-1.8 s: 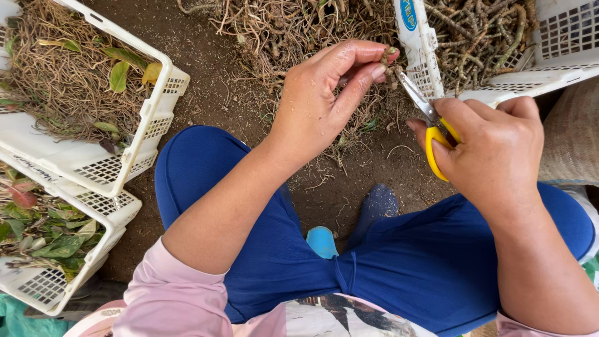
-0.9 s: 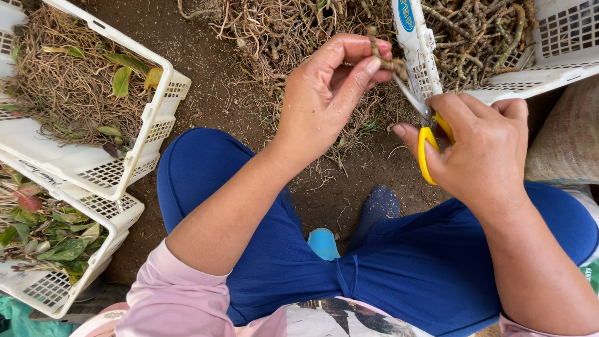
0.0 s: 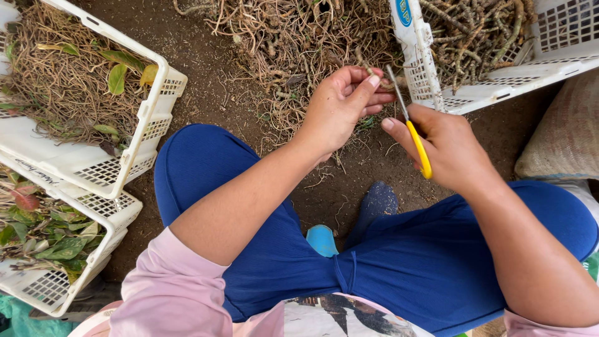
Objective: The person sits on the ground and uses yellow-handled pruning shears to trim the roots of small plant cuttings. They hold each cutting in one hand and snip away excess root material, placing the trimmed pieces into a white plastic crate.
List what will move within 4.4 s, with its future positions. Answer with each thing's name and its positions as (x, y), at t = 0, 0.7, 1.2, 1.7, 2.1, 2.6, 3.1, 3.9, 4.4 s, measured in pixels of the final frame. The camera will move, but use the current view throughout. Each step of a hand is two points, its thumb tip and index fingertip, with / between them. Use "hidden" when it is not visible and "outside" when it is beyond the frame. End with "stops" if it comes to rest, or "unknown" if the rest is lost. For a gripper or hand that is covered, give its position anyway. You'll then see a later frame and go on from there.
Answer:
yellow-handled scissors: (410, 125) (391, 169) (393, 165) (392, 158) (417, 117) (408, 84) (408, 97) (407, 106) (403, 109)
thick plant cutting with roots: hidden hidden hidden hidden (308, 63) (382, 50) (384, 85) (345, 42) (366, 55)
left hand: (373, 79)/(381, 77) (456, 11)/outside (300, 69)/(287, 74) (322, 65)/(305, 66) (317, 53)/(304, 58) (336, 75)/(338, 80) (363, 80)/(381, 61) (338, 31)/(358, 19) (356, 40)/(369, 35)
right hand: (388, 127)/(408, 141) (374, 173)/(398, 170) (380, 175)/(405, 170) (377, 168)/(402, 163) (395, 127)/(424, 124) (380, 91)/(375, 73) (385, 102)/(381, 106) (381, 119)/(409, 92) (390, 116)/(406, 95)

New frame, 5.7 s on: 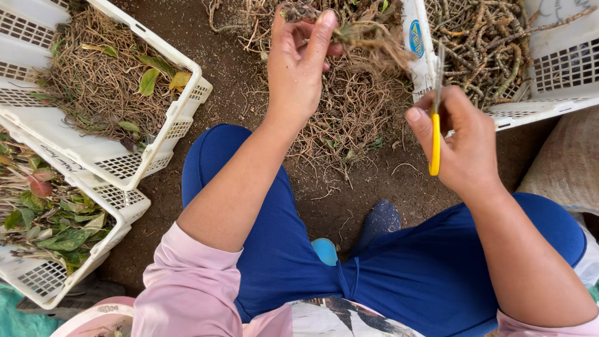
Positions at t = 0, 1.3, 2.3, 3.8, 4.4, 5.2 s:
yellow-handled scissors: (435, 117) (420, 118) (428, 118) (429, 114) (435, 116) (422, 119)
thick plant cutting with roots: (339, 33) (385, 64) (387, 65) (379, 54) (381, 67) (371, 67)
left hand: (328, 19)/(324, 27) (395, 72)/(382, 57) (389, 78)/(383, 60) (374, 68)/(362, 61) (378, 80)/(366, 73) (363, 78)/(353, 73)
right hand: (408, 113)/(421, 112) (394, 120)/(428, 121) (399, 122)/(445, 127) (400, 120)/(446, 130) (408, 117)/(448, 129) (393, 124)/(434, 127)

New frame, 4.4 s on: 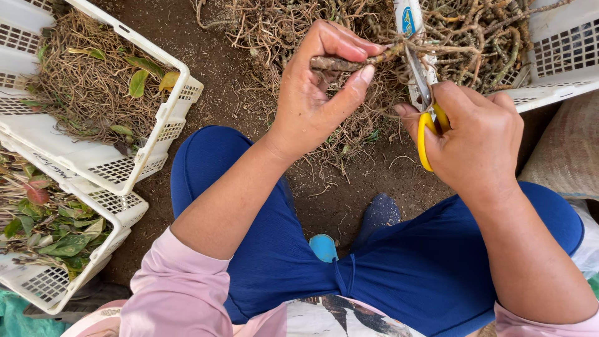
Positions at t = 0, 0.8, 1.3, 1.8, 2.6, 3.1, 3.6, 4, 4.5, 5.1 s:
yellow-handled scissors: (429, 110) (415, 113) (417, 113) (409, 118) (412, 115) (413, 109) (421, 110) (417, 109) (420, 109) (423, 136)
thick plant cutting with roots: (369, 61) (359, 61) (357, 55) (364, 62) (356, 48) (357, 55) (343, 38) (351, 39) (352, 44) (353, 57)
left hand: (367, 75)/(354, 68) (352, 73)/(341, 68) (350, 68)/(345, 53) (348, 73)/(348, 72) (349, 49)/(342, 44) (350, 54)/(350, 52) (335, 38)/(330, 40) (326, 35)/(320, 31) (328, 36)/(324, 29) (326, 35)/(330, 17)
right hand: (401, 111)/(443, 123) (386, 119)/(429, 120) (392, 118)/(433, 126) (380, 127)/(427, 129) (383, 124)/(428, 123) (393, 122)/(429, 117) (396, 116)/(433, 117) (388, 118)/(432, 119) (394, 114)/(434, 119) (403, 150)/(404, 153)

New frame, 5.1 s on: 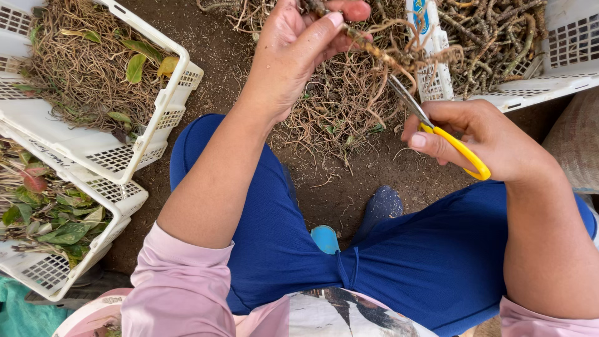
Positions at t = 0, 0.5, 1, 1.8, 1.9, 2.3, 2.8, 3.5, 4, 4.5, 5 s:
yellow-handled scissors: (432, 128) (431, 130) (426, 136) (463, 65) (447, 75) (428, 92) (433, 87) (428, 97) (429, 105) (460, 72) (475, 78)
thick plant cutting with roots: (363, 43) (363, 53) (363, 57) (363, 26) (354, 18) (357, 19) (373, 50) (385, 49) (386, 52) (372, 43) (387, 107)
left hand: (335, 18)/outside (347, 31)/(356, 2) (346, 35)/(350, 5) (344, 14)/(346, 6) (335, 8)/outside (346, 16)/(346, 10) (371, 65)/(385, 55) (361, 67)/(378, 53) (358, 59)/(368, 52) (348, 36)/(345, 37) (360, 87)/(373, 103)
right hand: (411, 142)/(412, 145) (414, 150)/(412, 146) (408, 159)/(410, 152) (439, 55)/(429, 63) (421, 74)/(418, 78) (395, 99)/(441, 102) (411, 97)/(450, 100) (396, 110)/(430, 95) (404, 116)/(432, 100) (430, 66)/(434, 52) (447, 78)/(445, 76)

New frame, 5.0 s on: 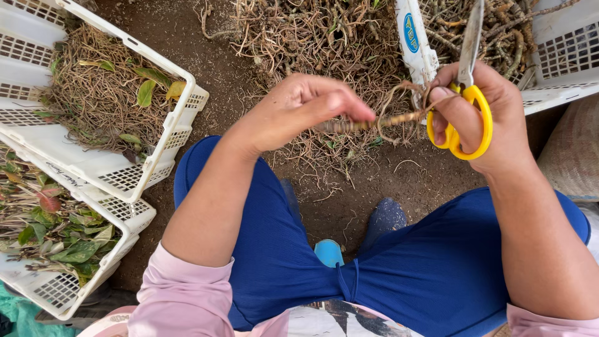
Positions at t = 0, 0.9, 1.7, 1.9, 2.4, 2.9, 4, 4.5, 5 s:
yellow-handled scissors: (464, 92) (442, 135) (430, 133) (432, 133) (435, 128) (435, 127) (435, 98) (437, 96) (423, 90)
thick plant cutting with roots: (382, 122) (368, 89) (371, 95) (372, 92) (374, 88) (374, 86) (383, 73) (373, 68) (369, 62)
left hand: (352, 104)/(366, 118) (353, 96)/(359, 81) (365, 103)/(373, 88) (362, 101)/(373, 84) (358, 99)/(372, 81) (355, 96)/(371, 79) (370, 82)/(379, 93) (363, 72)/(376, 87) (358, 68)/(376, 91)
right hand: (437, 93)/(435, 91) (418, 151)/(444, 133) (410, 142)/(434, 125) (405, 143)/(432, 126) (411, 140)/(442, 122) (413, 133)/(440, 121) (424, 107)/(448, 94) (418, 106)/(448, 102) (407, 96)/(435, 87)

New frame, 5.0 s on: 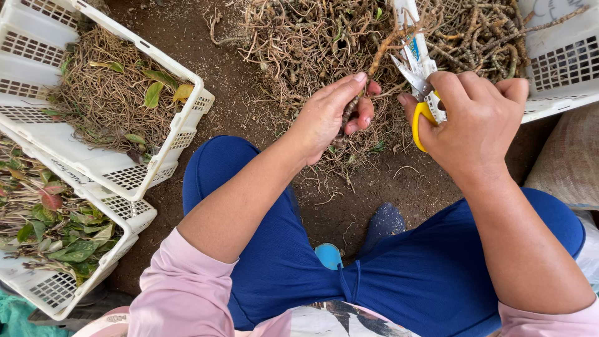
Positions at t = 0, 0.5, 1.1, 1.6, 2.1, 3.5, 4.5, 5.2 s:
yellow-handled scissors: (424, 96) (420, 95) (432, 102) (416, 106) (432, 95) (429, 95) (432, 99) (430, 104)
thick plant cutting with roots: (373, 69) (376, 82) (355, 63) (366, 65) (389, 97) (379, 72) (372, 64) (375, 66)
left hand: (362, 75)/(379, 97) (372, 84)/(383, 107) (345, 67)/(369, 83) (354, 76)/(374, 96) (378, 98)/(389, 128) (371, 91)/(362, 106) (363, 79)/(351, 84) (360, 78)/(359, 92)
right hand: (408, 102)/(435, 94) (417, 101)/(436, 96) (403, 100)/(427, 94) (390, 114)/(413, 104) (428, 102)/(446, 89) (426, 105)/(442, 90) (415, 110)/(442, 95) (411, 106)/(437, 97)

